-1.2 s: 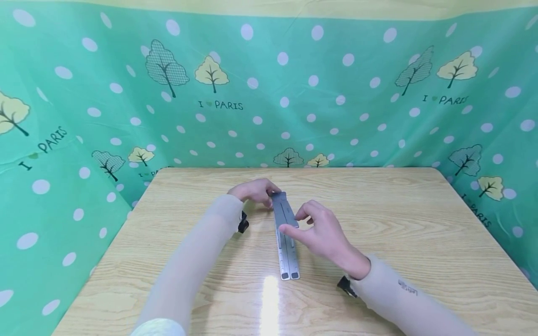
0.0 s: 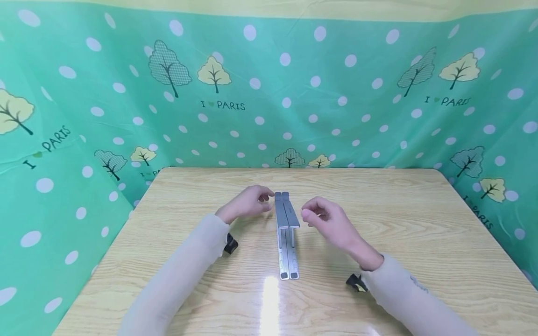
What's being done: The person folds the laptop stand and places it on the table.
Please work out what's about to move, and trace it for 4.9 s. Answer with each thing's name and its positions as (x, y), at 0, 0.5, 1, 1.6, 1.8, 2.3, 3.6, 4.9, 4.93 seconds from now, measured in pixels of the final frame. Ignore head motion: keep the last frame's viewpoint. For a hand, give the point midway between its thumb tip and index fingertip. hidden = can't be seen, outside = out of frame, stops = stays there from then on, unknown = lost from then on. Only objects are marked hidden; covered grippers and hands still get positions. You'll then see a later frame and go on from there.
left hand: (269, 202) (272, 225) (274, 233) (275, 236) (276, 236) (277, 237) (277, 222) stops
right hand: (300, 214) (301, 221) (295, 228) (291, 231) (289, 232) (288, 232) (291, 221) stops

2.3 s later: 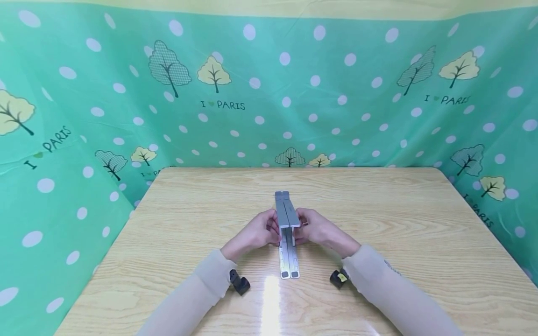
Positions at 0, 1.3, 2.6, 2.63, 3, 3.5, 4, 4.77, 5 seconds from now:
gray metal folding laptop stand: (288, 231) (286, 225) (286, 220) (286, 220) (286, 219) (286, 217) stops
left hand: (277, 236) (277, 222) stops
right hand: (289, 231) (291, 220) stops

